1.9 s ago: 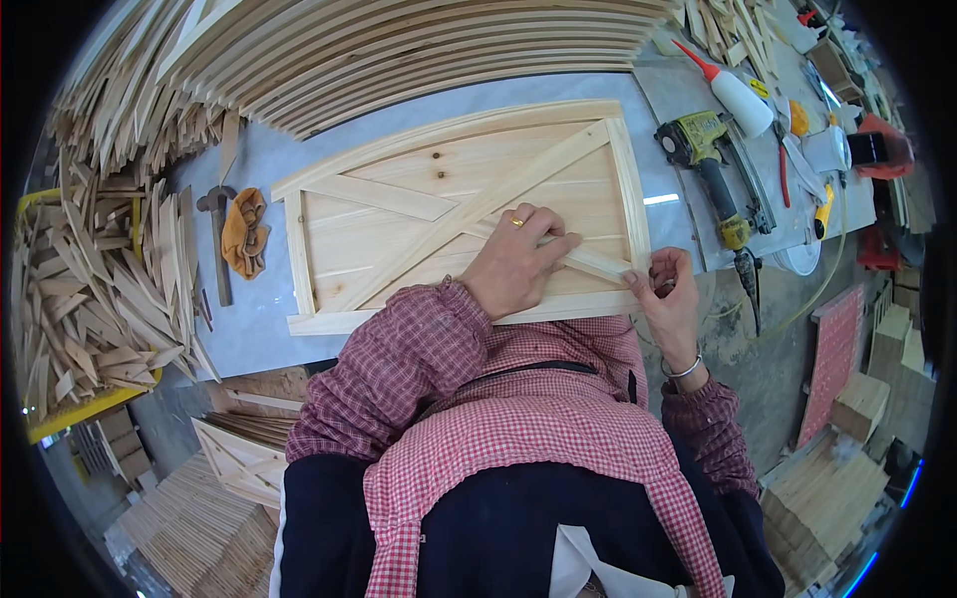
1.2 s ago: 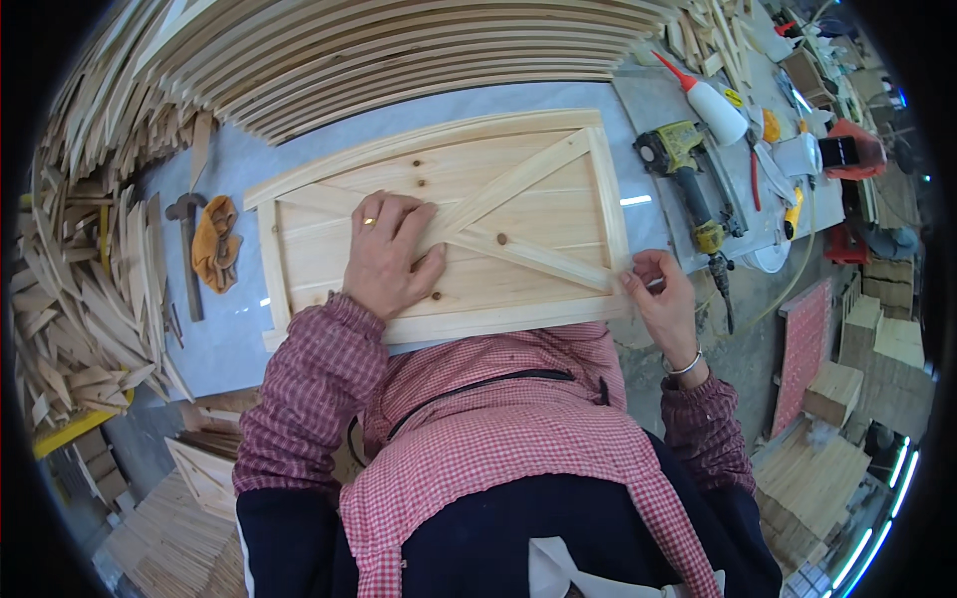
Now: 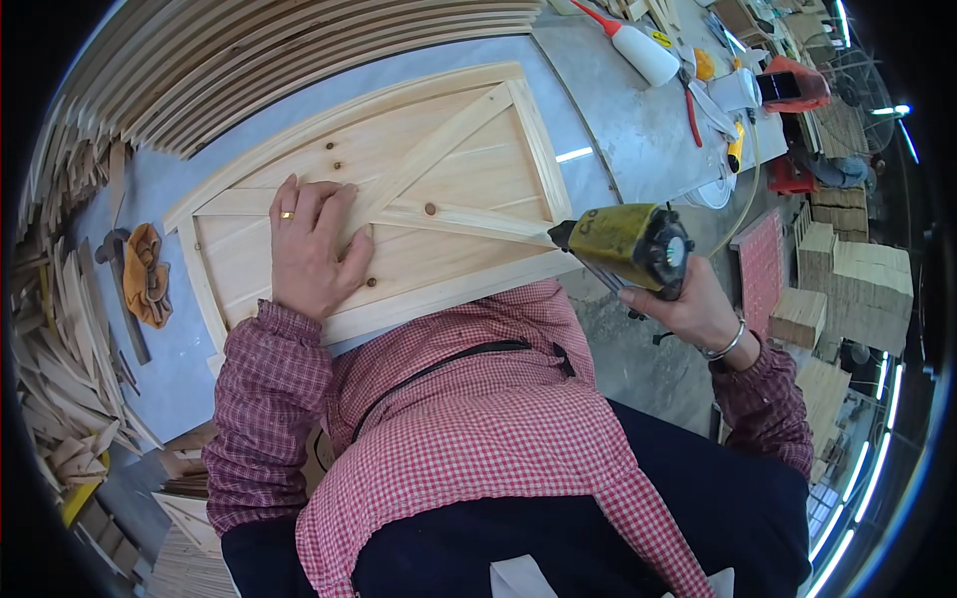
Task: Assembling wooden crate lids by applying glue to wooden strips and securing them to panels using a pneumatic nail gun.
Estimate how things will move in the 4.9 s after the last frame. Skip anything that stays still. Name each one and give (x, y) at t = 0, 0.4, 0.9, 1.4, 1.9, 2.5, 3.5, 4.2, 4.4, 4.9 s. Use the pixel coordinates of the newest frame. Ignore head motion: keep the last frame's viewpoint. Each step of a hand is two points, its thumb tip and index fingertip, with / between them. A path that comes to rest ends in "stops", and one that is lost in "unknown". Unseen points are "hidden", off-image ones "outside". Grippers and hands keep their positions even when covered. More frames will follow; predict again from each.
wooden lid panel with X brace: (374, 212) (374, 212) (374, 212) (374, 212) (374, 212) (374, 212) (374, 212) (340, 250) (243, 373) (279, 560)
yellow-green pneumatic nail gun: (636, 254) (606, 235) (470, 192) (394, 171) (308, 131) (221, 147) (650, 140) (627, 112) stops
left hand: (358, 231)/(351, 190) (362, 229)/(354, 190) (365, 235)/(351, 189) (346, 261)/(317, 205) (243, 207)/(213, 173) (251, 207)/(218, 180) (259, 191)/(239, 157) (235, 268)/(200, 257) (185, 437)/(167, 440) (322, 590)/(332, 588)
right hand: (628, 298)/(629, 269) (594, 286)/(598, 252) (480, 259)/(505, 219) (410, 233)/(436, 199) (324, 208)/(359, 173) (236, 203)/(260, 167) (650, 160)/(669, 132) (623, 127)/(638, 94) (607, 77)/(615, 43) outside

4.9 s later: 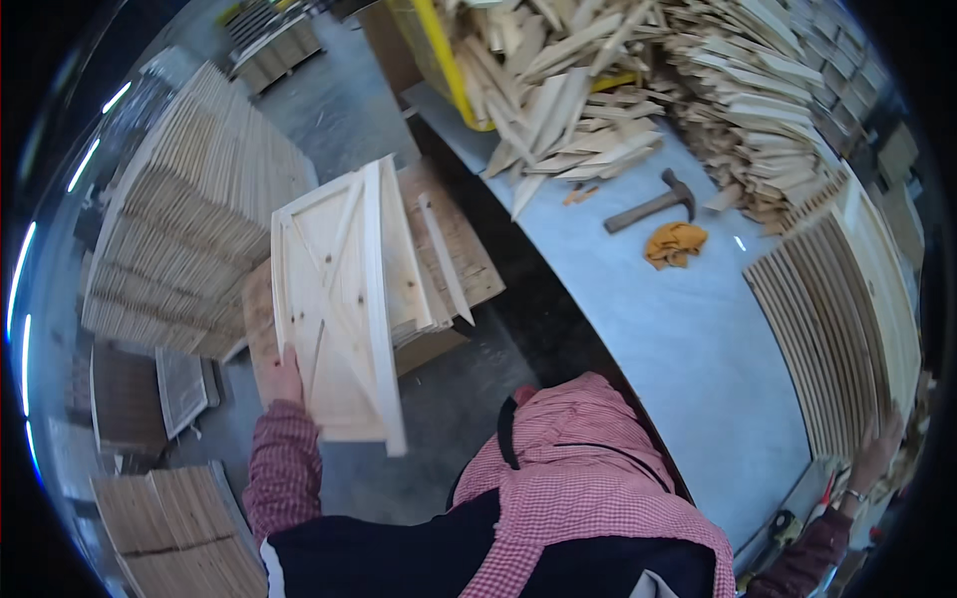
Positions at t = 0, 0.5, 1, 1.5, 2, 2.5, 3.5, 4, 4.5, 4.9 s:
wooden lid panel with X brace: (332, 306) (362, 257) (399, 210) stops
plain framed wooden panel: (882, 292) (888, 288) (851, 359) (714, 429) (717, 421) stops
long pointed wooden strip: hidden hidden hidden hidden hidden hidden (744, 40) (818, 268) (753, 465) (756, 489)
left hand: (288, 346)/(286, 356) (322, 288)/(308, 300) (362, 228)/(355, 217) (636, 222)/(640, 207) (749, 112)/(746, 99) (760, 60)/(760, 44) (755, 73)/(743, 71) (713, 219)/(723, 215) (714, 399)/(741, 388) (735, 473)/(759, 458)
right hand: (880, 421)/(900, 403) (882, 421)/(899, 396) (817, 509)/(838, 471) (693, 523)/(711, 497) (854, 505)/(881, 469) (888, 413)/(897, 381) (812, 403)/(816, 399) (813, 396)/(811, 374) (766, 486)/(771, 466) (759, 512)/(765, 496)

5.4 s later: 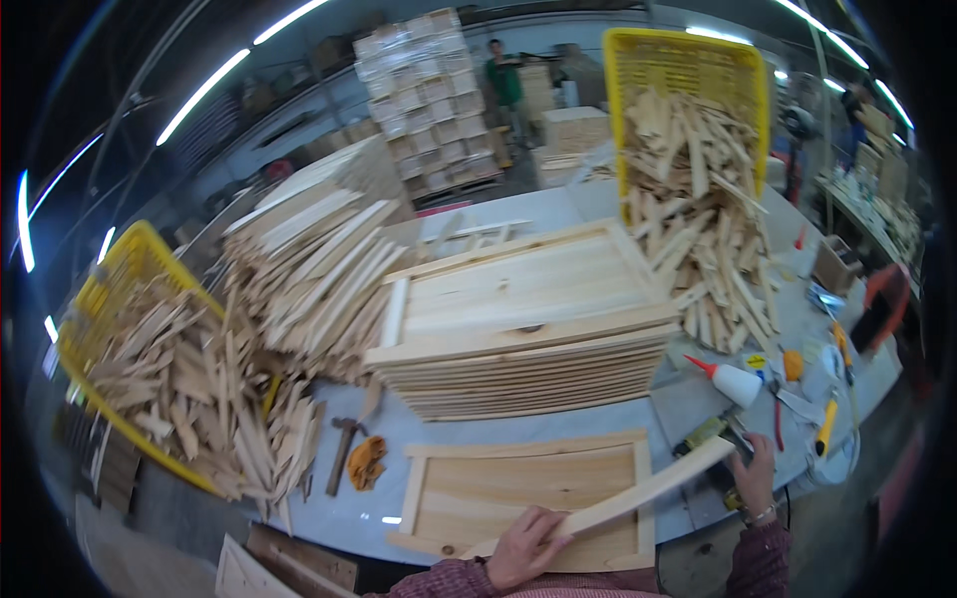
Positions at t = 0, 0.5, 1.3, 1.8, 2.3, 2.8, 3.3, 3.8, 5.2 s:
long pointed wooden strip: (606, 508) (565, 539) (551, 542) (557, 541) (549, 543) (552, 535) (392, 469) (387, 480) (399, 478)
white glue bottle with red nozzle: (733, 383) (733, 383) (733, 383) (735, 384) (730, 380) (754, 377) (689, 444) (557, 498) (457, 548)
left hand: (565, 535)/(561, 513) (523, 577)/(517, 553) (512, 576)/(507, 556) (512, 571)/(510, 553) (509, 577)/(505, 558) (509, 570)/(503, 551) (391, 495)/(405, 480) (357, 457)/(374, 434) (365, 457)/(381, 428)
right hand: (737, 455)/(747, 438) (728, 469)/(735, 458) (746, 442)/(757, 427) (747, 416)/(759, 393) (731, 400)/(750, 368) (762, 377)/(772, 363) (723, 435)/(705, 417) (571, 510)/(584, 451) (461, 582)/(487, 526)

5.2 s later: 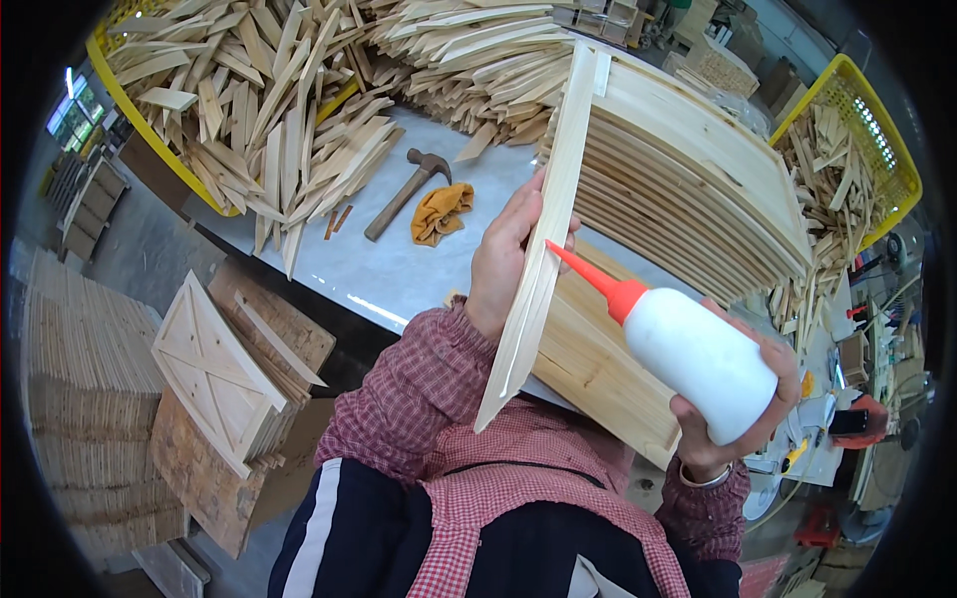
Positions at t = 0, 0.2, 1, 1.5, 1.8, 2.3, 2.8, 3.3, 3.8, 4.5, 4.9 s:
long pointed wooden strip: (547, 239) (558, 240) (608, 257) (620, 225) (608, 380) (608, 371) (616, 346) (614, 329) (624, 327) (604, 310) (604, 310)
white glue bottle with red nozzle: (691, 356) (709, 309) (780, 182) (771, 368) (720, 398) (717, 395) (719, 398) (720, 401) (721, 397) stops
left hand: (528, 191)/(551, 170) (535, 207)/(564, 187) (556, 263)/(587, 243) (506, 302)/(533, 265) (531, 348)/(569, 336) (554, 342)/(591, 340) (582, 335)/(611, 334) (594, 333)/(621, 335) (603, 339)/(630, 325) (576, 398)/(594, 377) (404, 185)/(402, 173)
right hand: (658, 409)/(767, 335) (679, 350)/(780, 293) (783, 193)/(832, 181) (799, 378)/(782, 360) (752, 408)/(730, 387) (745, 401)/(725, 381) (746, 406)/(727, 385) (748, 405)/(729, 387) (749, 404)/(731, 384) (752, 395)/(734, 376) (756, 399)/(738, 379)

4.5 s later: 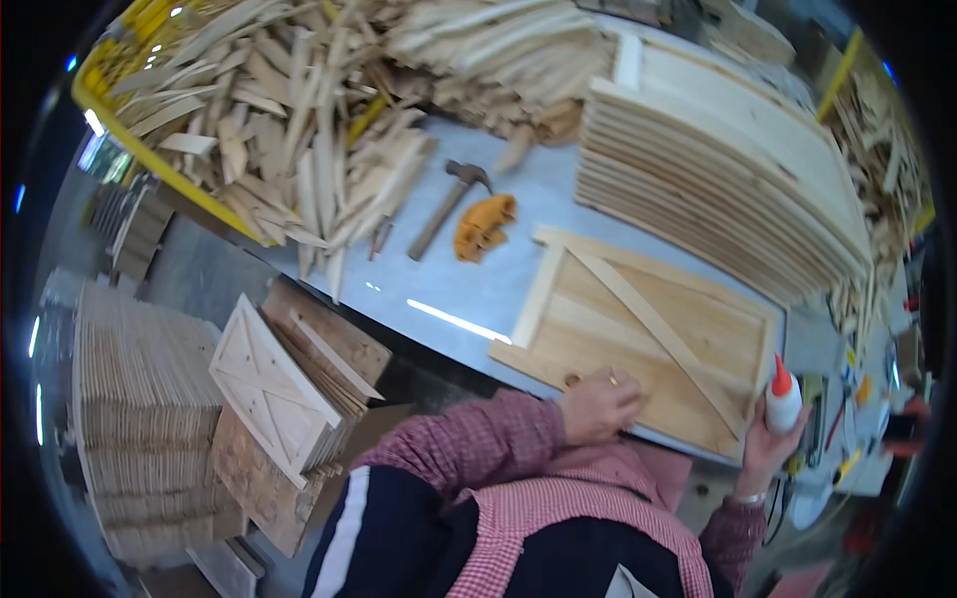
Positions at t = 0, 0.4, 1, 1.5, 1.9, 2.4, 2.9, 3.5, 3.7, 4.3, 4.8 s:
white glue bottle with red nozzle: (782, 402) (782, 407) (777, 404) (775, 378) (751, 371) (709, 402) (708, 393) (736, 315) (750, 302) (798, 405) (806, 417)
short angled wooden strip: hidden hidden (415, 180) (426, 207) (500, 247) (538, 272) (550, 283) (582, 329) (590, 331) (616, 346) (610, 350)
left hand: (628, 416)/(646, 394) (443, 200)/(440, 187) (415, 184)/(396, 172) (412, 188)/(446, 177) (477, 211)/(518, 204) (515, 232)/(549, 236) (529, 243)/(564, 238) (565, 294)/(591, 268) (579, 310)/(600, 280) (622, 360)/(635, 333) (617, 363)/(632, 338)
right hand: (808, 408)/(791, 386) (812, 413)/(795, 390) (801, 411)/(784, 388) (806, 388)/(796, 361) (777, 396)/(799, 333) (726, 432)/(765, 350) (716, 424)/(769, 350) (750, 328)/(790, 287) (770, 315)/(796, 285) (821, 411)/(814, 393) (827, 426)/(820, 407)

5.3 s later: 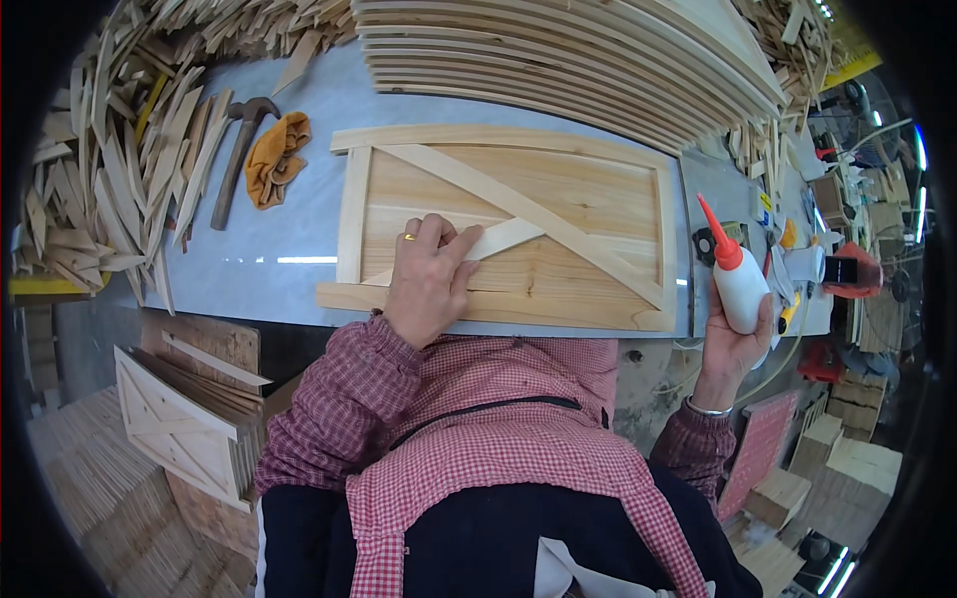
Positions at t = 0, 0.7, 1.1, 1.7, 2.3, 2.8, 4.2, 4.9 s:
white glue bottle with red nozzle: (739, 286) (775, 328) (760, 357) (746, 389) (756, 379) (761, 360) (768, 388) (745, 379)
short angled wooden strip: (461, 250) (514, 243) hidden hidden hidden hidden hidden (498, 280)
short angled wooden strip: hidden hidden hidden (757, 173) (807, 200) (735, 226) (677, 226) (656, 234)
left hand: (467, 265)/(479, 230) (476, 259)/(487, 218) (743, 215)/(753, 203) (754, 173)/(756, 170) (797, 204)/(802, 192) (751, 192)/(754, 227) (692, 199)/(699, 213) (663, 183)/(678, 213)
right hand: (772, 296)/(753, 271) (796, 347)/(782, 311) (782, 374)/(769, 344) (765, 401)/(752, 376) (778, 395)/(765, 369) (783, 377)/(776, 350) (774, 399)/(782, 377) (771, 397)/(778, 355)

